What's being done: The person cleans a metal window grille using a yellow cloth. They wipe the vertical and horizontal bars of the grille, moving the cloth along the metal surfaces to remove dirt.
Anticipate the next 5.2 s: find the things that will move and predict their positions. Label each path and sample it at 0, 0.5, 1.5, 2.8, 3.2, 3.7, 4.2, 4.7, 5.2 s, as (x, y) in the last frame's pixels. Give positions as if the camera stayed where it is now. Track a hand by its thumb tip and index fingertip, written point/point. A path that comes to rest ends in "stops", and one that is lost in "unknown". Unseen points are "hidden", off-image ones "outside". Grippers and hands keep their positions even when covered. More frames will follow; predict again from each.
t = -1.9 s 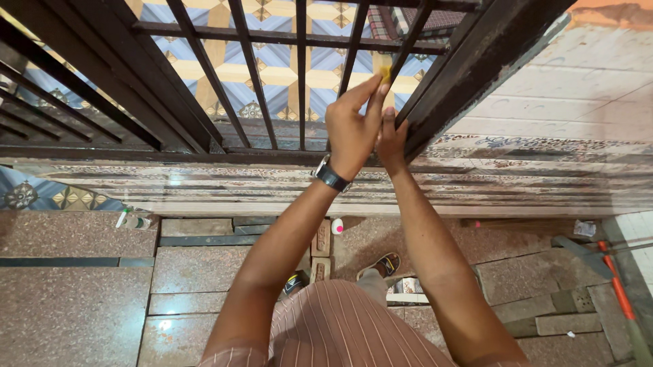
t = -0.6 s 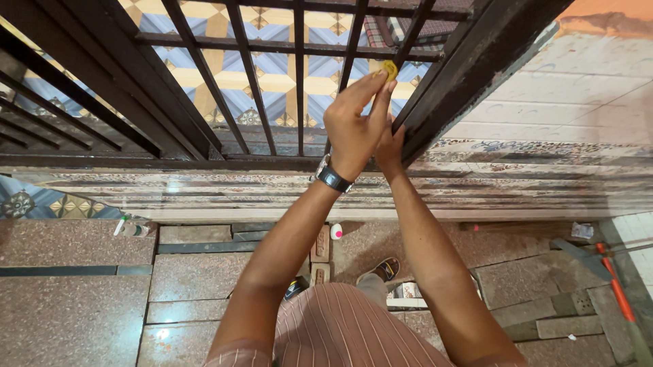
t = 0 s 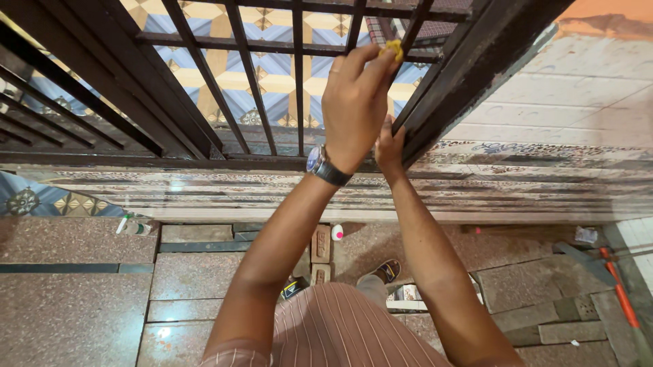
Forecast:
small yellow cloth: (394, 50) (405, 27) (398, 59) (417, 27) outside (412, 2) (410, 9) (399, 9) (398, 26)
left hand: (393, 65)/(391, 51) (402, 45)/(400, 27) (393, 77)/(395, 61) (405, 42)/(414, 27) (387, 27)/outside (394, 32)/(403, 5) (400, 38)/(410, 16) (380, 33)/(383, 15) (380, 59)/(391, 40)
right hand: (388, 115)/(374, 119) (387, 113)/(378, 130) (390, 115)/(379, 123) (393, 113)/(382, 129) stops

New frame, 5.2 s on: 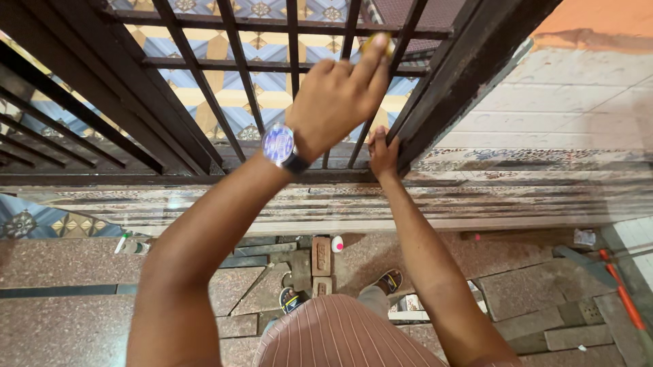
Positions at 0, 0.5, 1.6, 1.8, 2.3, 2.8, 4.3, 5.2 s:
small yellow cloth: (375, 46) hidden (363, 74) (362, 70) (372, 68) hidden (331, 160) (342, 154)
left hand: (360, 77)/(369, 59) (362, 86)/(371, 77) (345, 102)/(351, 86) (346, 98)/(349, 81) (362, 96)/(369, 83) (327, 171)/(329, 162) (335, 174)/(338, 164) (335, 163)/(339, 150)

